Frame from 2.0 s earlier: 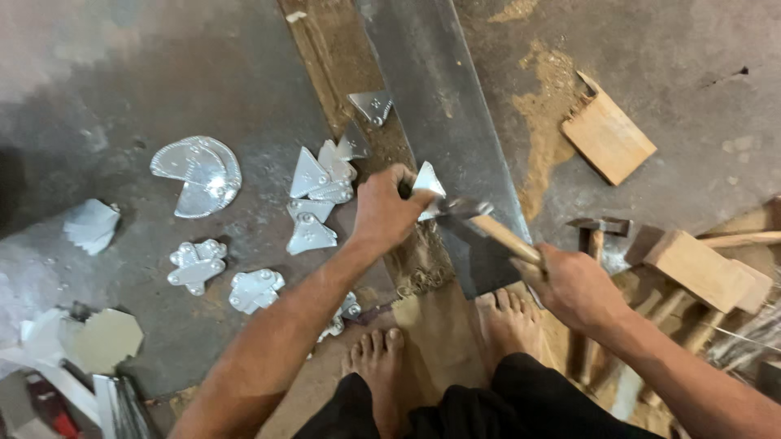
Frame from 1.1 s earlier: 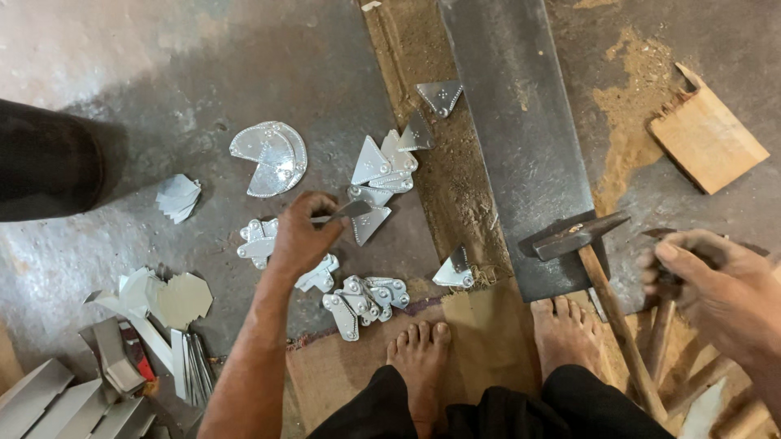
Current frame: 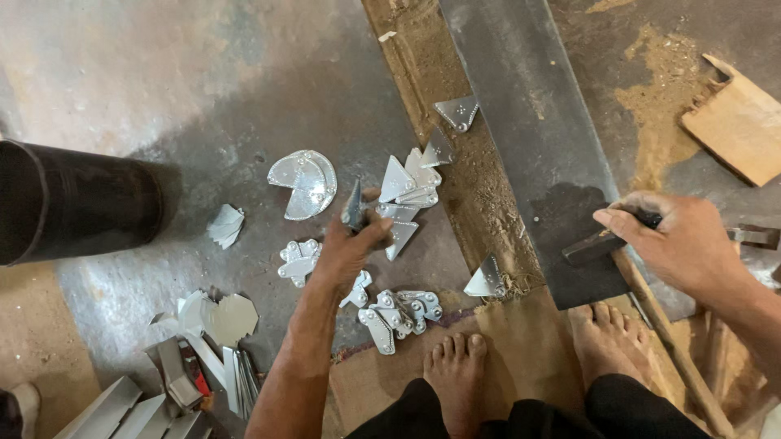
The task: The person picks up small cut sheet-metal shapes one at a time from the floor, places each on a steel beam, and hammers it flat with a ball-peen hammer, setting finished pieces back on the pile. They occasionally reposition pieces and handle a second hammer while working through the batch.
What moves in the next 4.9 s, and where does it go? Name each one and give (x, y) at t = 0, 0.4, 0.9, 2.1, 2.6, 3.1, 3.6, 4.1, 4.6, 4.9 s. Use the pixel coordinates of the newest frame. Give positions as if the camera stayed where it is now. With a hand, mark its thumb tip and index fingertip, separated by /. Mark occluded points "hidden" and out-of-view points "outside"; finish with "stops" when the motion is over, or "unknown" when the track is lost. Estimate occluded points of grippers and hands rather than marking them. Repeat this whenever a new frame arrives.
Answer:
large wooden-handled hammer: (637, 287) (637, 287) (633, 288) (668, 280) (667, 271) (644, 275) (637, 249) (641, 277) (642, 277) (652, 289)
triangular sheet-metal piece: hidden hidden (357, 219) (515, 212) (515, 206) (515, 204) (516, 205) (483, 270) (489, 266) (480, 218)
left hand: (391, 222)/(379, 192) (361, 226)/(336, 199) (371, 230)/(346, 213) (506, 216)/(495, 188) (510, 208)/(502, 192) (512, 209)/(504, 188) (510, 209)/(500, 189) (463, 237)/(460, 220) (475, 261)/(474, 248) (477, 229)/(472, 224)
right hand: (606, 222)/(621, 218) (648, 226)/(661, 224) (644, 333)/(669, 334) (688, 321)/(726, 334) (687, 309)/(718, 322) (646, 300)/(680, 306) (677, 300)/(696, 313) (659, 311)/(672, 338) (659, 314)/(676, 337) (656, 321)/(671, 318)

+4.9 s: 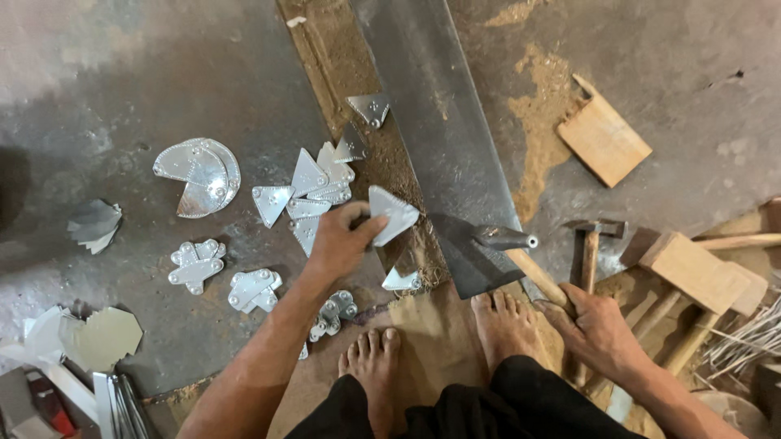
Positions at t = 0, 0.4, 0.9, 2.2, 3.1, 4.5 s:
large wooden-handled hammer: (537, 276) (578, 270) (525, 245) (526, 285) (526, 285) (530, 239)
triangular sheet-metal piece: (271, 202) (271, 202) (271, 202) (271, 202) (327, 205) (425, 185)
triangular sheet-metal piece: (393, 215) (427, 199) (426, 198) (365, 270) stops
left hand: (390, 225)/(386, 221) (423, 201)/(411, 203) (422, 200)/(413, 197) (244, 216)/(228, 207) (322, 211)/(324, 187) (420, 182)/(408, 183)
right hand: (541, 304)/(552, 300) (571, 274)/(565, 275) (547, 269)/(556, 273) (461, 189)/(458, 185) (449, 196)/(449, 192) (542, 265)/(559, 259)

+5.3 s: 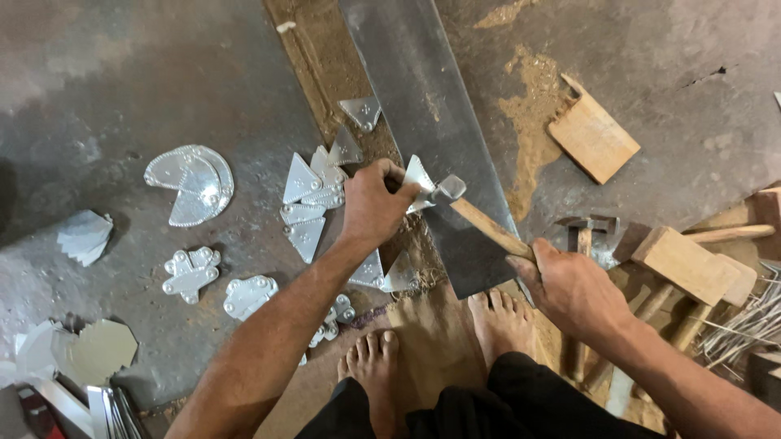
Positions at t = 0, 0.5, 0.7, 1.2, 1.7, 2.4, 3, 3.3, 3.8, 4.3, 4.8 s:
large wooden-handled hammer: (487, 227) (566, 251) (511, 228) (527, 282) stops
triangular sheet-metal piece: (419, 184) (420, 186) (409, 211) (369, 266) stops
triangular sheet-metal piece: hidden hidden hidden (308, 183) (237, 165) (356, 189) (392, 190) (405, 184) (348, 188) (387, 180) (379, 178)
left hand: (414, 187)/(405, 187) (417, 184)/(405, 182) (405, 214)/(394, 203) (320, 194)/(293, 180) (246, 186)/(249, 183) (346, 208)/(346, 161) (387, 187)/(386, 182) (393, 180)/(398, 179) (299, 187)/(290, 155) (372, 186)/(390, 162) (368, 185)/(387, 151)
right hand: (516, 266)/(543, 267) (549, 259)/(542, 266) (530, 267)/(543, 270) (579, 270)/(562, 258) (572, 268)/(554, 260) (478, 209)/(473, 210) (461, 184)/(453, 189) (556, 256)/(536, 250) (557, 276)/(559, 274) (558, 269)/(563, 273) (554, 269)/(562, 278)

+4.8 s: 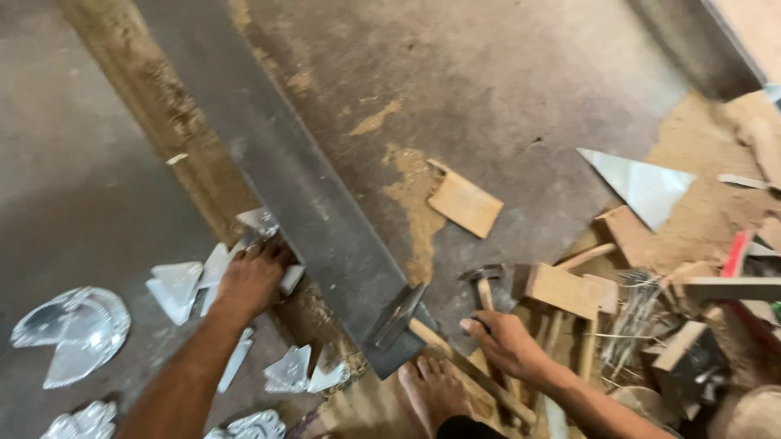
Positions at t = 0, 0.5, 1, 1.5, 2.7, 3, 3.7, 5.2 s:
large wooden-handled hammer: (437, 344) (439, 334) (440, 327) (439, 318) (399, 306) (389, 310) (430, 328) (430, 353)
triangular sheet-metal piece: (289, 277) (225, 262) (295, 275) (317, 281) (322, 279) (321, 279) (306, 345) (278, 385)
triangular sheet-metal piece: (259, 221) (259, 221) (259, 221) (259, 221) (259, 221) (259, 221) (259, 221) (295, 287)
left hand: (280, 285)/(294, 249) (225, 285)/(235, 266) (294, 286)/(291, 263) (318, 285)/(317, 282) (323, 286)/(317, 286) (322, 286)/(314, 287) (303, 338)/(300, 325) (295, 284)/(297, 283)
right hand: (468, 323)/(478, 329) (456, 360)/(468, 343) (462, 345)/(476, 331) (463, 337)/(484, 338) (411, 321)/(435, 323) (415, 323)/(436, 342) (448, 347)/(471, 375) (336, 295)/(349, 281)

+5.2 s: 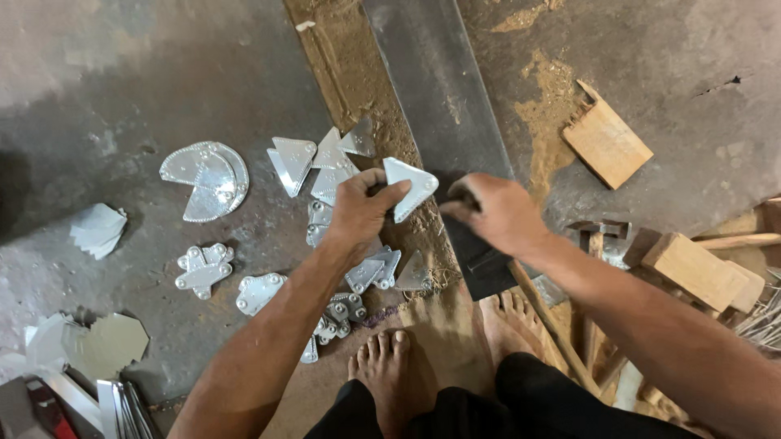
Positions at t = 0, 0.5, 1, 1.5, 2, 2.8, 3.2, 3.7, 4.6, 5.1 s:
large wooden-handled hammer: (530, 290) (531, 295) (529, 242) (524, 244) (514, 236) (550, 272) (579, 280) stops
triangular sheet-metal piece: (409, 188) (431, 203) (434, 203) (433, 203) (432, 202) (385, 265) (390, 267) (390, 267) hidden hidden
triangular sheet-metal piece: (294, 157) (294, 157) (294, 157) (294, 157) (294, 157) (294, 157) (295, 159) (320, 189) (447, 269) (437, 200)
left hand: (406, 186)/(405, 185) (431, 202)/(425, 202) (433, 202)/(423, 206) (432, 201)/(422, 207) (432, 201)/(417, 206) (377, 244)/(374, 226) (294, 186)/(292, 133) (270, 183)/(305, 139) (462, 306)/(485, 295) (424, 208)/(423, 209)
right hand: (444, 207)/(458, 197) (534, 329)/(561, 324) (547, 274)/(564, 283) (539, 270)/(556, 280) (526, 276)/(544, 268) (542, 298)/(547, 309) (576, 271)/(562, 269) (563, 244)/(558, 251) (467, 270)/(451, 271) (527, 243)/(523, 252)

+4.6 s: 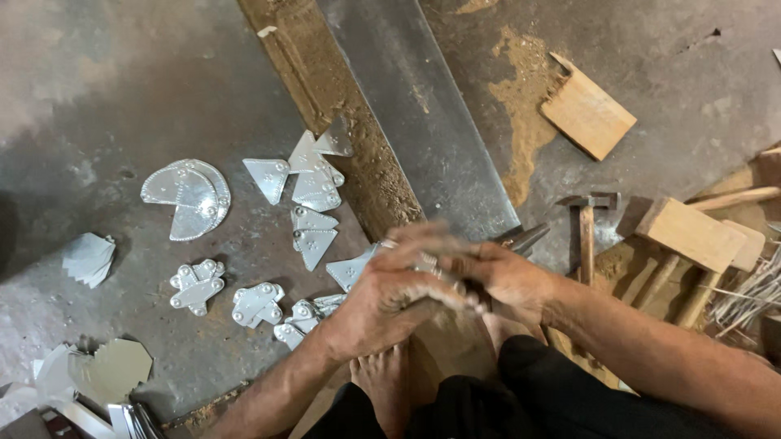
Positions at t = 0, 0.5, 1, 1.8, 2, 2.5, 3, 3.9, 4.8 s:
large wooden-handled hammer: (522, 248) (522, 248) (551, 263) (518, 242) (499, 230) (508, 248) (502, 235) (523, 290) (523, 290)
triangular sheet-metal piece: (427, 262) (417, 193) (424, 191) (426, 191) (426, 190) (425, 192) (417, 204) (334, 250) (334, 250)
triangular sheet-metal piece: (312, 219) (312, 219) (312, 219) (312, 219) (312, 219) (312, 219) (312, 219) (266, 218) (414, 211)
left hand: (444, 298)/(463, 285) (405, 202)/(404, 203) (412, 198)/(409, 199) (415, 197)/(407, 201) (415, 196)/(407, 199) (415, 195)/(406, 198) (414, 208)/(402, 206) (261, 216)/(260, 205) (414, 203)/(408, 204)
right hand: (453, 260)/(437, 263) (511, 226)/(510, 235) (562, 291)/(579, 295) (527, 259)/(546, 260) (524, 259)/(546, 258) (526, 260)/(532, 288) (526, 262)/(536, 258) (547, 233)/(538, 236) (536, 279)/(546, 277)

